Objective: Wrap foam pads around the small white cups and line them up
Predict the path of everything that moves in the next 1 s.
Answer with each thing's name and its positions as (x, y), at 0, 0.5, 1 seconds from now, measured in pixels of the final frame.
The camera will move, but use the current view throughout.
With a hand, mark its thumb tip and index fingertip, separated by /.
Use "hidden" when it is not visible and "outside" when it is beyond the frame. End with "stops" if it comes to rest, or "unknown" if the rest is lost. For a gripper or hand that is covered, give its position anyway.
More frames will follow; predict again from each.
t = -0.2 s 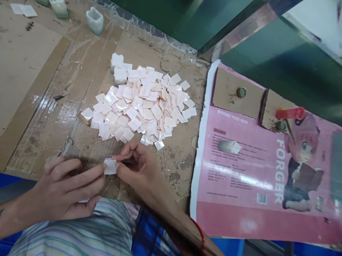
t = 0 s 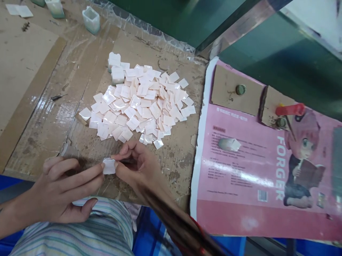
right hand: (113, 165)/(120, 156) (114, 165)/(120, 156) (120, 167)/(115, 169)

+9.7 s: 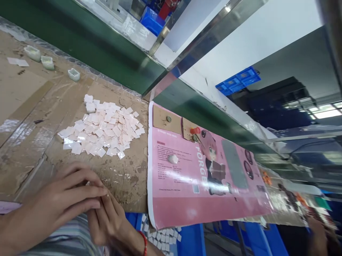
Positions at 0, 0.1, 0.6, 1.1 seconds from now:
left hand: (98, 197)/(109, 191) (102, 195)/(110, 195) (101, 184)/(95, 192) (103, 193)/(95, 199)
right hand: (92, 209)/(88, 197) (92, 210)/(87, 199) (91, 212)/(82, 197) (83, 217)/(74, 205)

